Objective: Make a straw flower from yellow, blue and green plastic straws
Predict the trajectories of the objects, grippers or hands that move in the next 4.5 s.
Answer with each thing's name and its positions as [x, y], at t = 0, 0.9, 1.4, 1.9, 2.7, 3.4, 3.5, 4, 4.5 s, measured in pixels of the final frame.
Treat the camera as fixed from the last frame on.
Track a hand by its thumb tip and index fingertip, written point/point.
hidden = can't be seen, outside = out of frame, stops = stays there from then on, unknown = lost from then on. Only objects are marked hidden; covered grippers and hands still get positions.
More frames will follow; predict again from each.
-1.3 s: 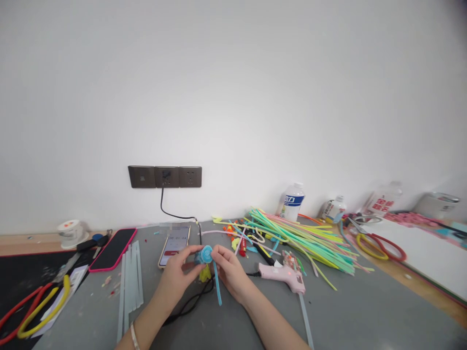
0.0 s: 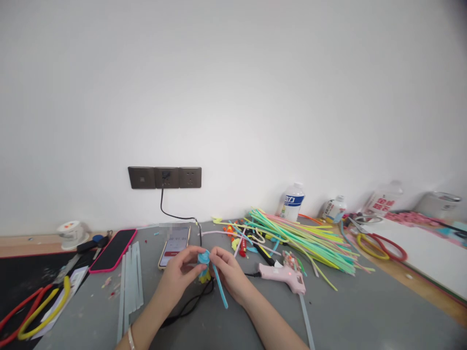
blue spiral-coiled straw with long tail: [205, 258] [206, 259] [216, 245] [216, 244] [213, 247] [213, 252] [215, 249] stops
blue folded straw bundle: [201, 260] [197, 263] [194, 255] [193, 251] [190, 263] [187, 274] stops
yellow folded straw bundle: [205, 276] [205, 276] [205, 276] [205, 276] [203, 273] [201, 257] [202, 257] [185, 249] [195, 255]
left hand: [205, 265]/[206, 255] [202, 266]/[206, 249] [193, 247]/[188, 237] [192, 244]/[188, 236] [205, 276]/[210, 264] [206, 262]/[209, 254] [205, 260]/[209, 255] [182, 244]/[189, 243] [196, 252]/[193, 242]
right hand: [209, 254]/[213, 263] [210, 254]/[213, 263] [221, 243]/[224, 254] [220, 242]/[223, 254] [218, 245]/[221, 255] [217, 249]/[221, 260] [219, 247]/[223, 259] stops

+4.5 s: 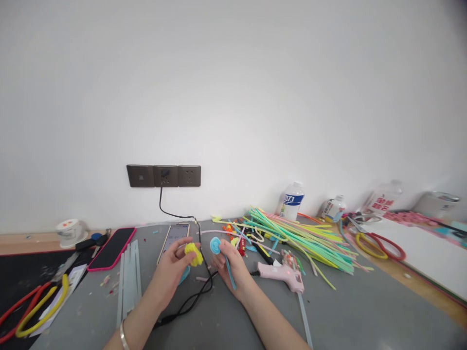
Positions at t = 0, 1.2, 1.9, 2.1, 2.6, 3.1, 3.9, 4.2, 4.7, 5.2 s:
blue spiral-coiled straw with long tail: [215, 246] [207, 254] [207, 256] [205, 253] [205, 255] [214, 252] [207, 261] [207, 262] [207, 268] [204, 269]
yellow folded straw bundle: [193, 254] [199, 263] [196, 264] [195, 261] [196, 264] [193, 262] [191, 267] [190, 267] [191, 270] [194, 276]
left hand: [195, 251]/[192, 241] [201, 264]/[209, 257] [200, 264]/[207, 260] [199, 261]/[205, 256] [203, 266]/[208, 263] [199, 262]/[203, 255] [211, 263]/[205, 273] [211, 262]/[204, 272] [214, 270]/[202, 277] [214, 279]/[207, 284]
right hand: [219, 243]/[224, 256] [210, 252]/[215, 261] [214, 250]/[220, 259] [212, 252]/[217, 261] [212, 249]/[209, 249] [215, 245]/[218, 253] [216, 245]/[217, 253] [219, 245]/[221, 252] [219, 244]/[220, 251] [202, 268]/[200, 264]

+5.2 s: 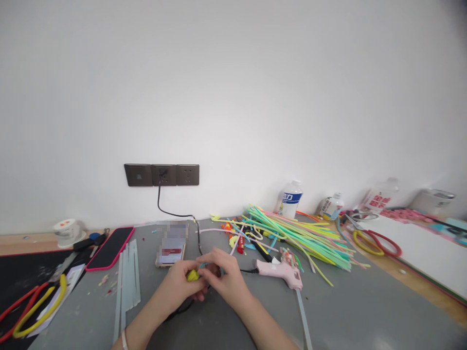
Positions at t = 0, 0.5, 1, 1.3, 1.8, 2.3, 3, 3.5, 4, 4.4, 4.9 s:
blue spiral-coiled straw with long tail: [202, 267] [204, 261] [198, 258] [205, 272] [204, 269] [209, 257] [205, 260] [208, 268] [203, 264] stops
yellow folded straw bundle: [193, 275] [187, 265] [182, 264] [187, 273] [186, 270] [193, 261] stops
left hand: [213, 278]/[206, 282] [207, 261]/[199, 267] [202, 257]/[194, 263] [210, 271]/[199, 278] [208, 269]/[200, 274] [195, 269]/[200, 245] [203, 265]/[211, 254] [204, 258]/[204, 257] [204, 261]/[205, 260] [205, 262]/[203, 264] [206, 268]/[206, 257]
right hand: [200, 267]/[199, 263] [214, 246]/[217, 252] [215, 250]/[214, 249] [214, 251]/[207, 258] [206, 262]/[213, 269] [212, 252]/[218, 264] [207, 254]/[215, 265] [203, 258]/[209, 266] [204, 256]/[206, 265] [204, 259]/[205, 266] [207, 255]/[209, 262]

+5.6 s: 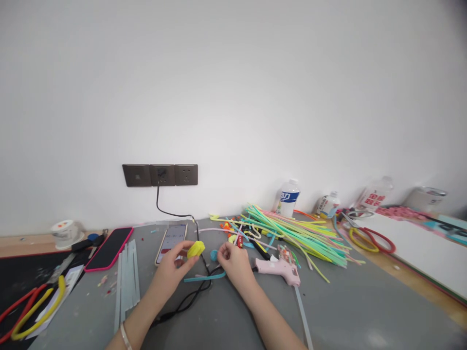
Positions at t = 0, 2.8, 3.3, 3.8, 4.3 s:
yellow folded straw bundle: [196, 250] hidden [205, 268] [206, 265] [206, 263]
pink hot glue gun: [282, 269] [282, 269] [282, 269] [282, 269] [292, 284]

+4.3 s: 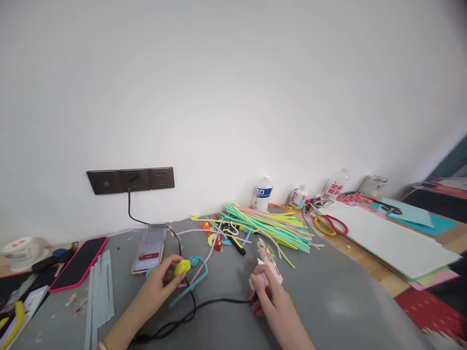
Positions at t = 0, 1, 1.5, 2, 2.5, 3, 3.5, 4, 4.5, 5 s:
yellow folded straw bundle: [182, 267] [184, 254] [186, 246] stops
pink hot glue gun: [264, 274] [223, 226] [225, 235] [230, 245] [231, 250] stops
left hand: [184, 272]/[185, 266] [188, 258]/[185, 255] [189, 248]/[188, 245] [188, 249]/[186, 244] [191, 247]/[187, 246] stops
right hand: [250, 279]/[251, 279] [220, 240]/[220, 227] [221, 227]/[228, 249] [222, 234]/[216, 249] [223, 241]/[219, 259] [222, 243]/[216, 261] [223, 243]/[218, 260] [222, 243]/[218, 259] [221, 245]/[219, 262] [221, 243]/[222, 259]

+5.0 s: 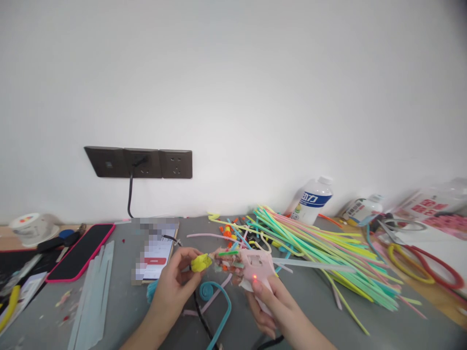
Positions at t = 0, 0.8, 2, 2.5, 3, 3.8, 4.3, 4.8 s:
pink hot glue gun: [258, 272] [258, 272] [257, 277] [265, 267] [265, 277] [257, 279] [258, 277] [256, 282]
right hand: [255, 279]/[251, 298] [254, 279]/[249, 297] [253, 285]/[249, 297] [259, 272]/[257, 294] [261, 289]/[247, 294] [254, 290]/[255, 309] [254, 285]/[257, 306] [250, 292]/[250, 306]

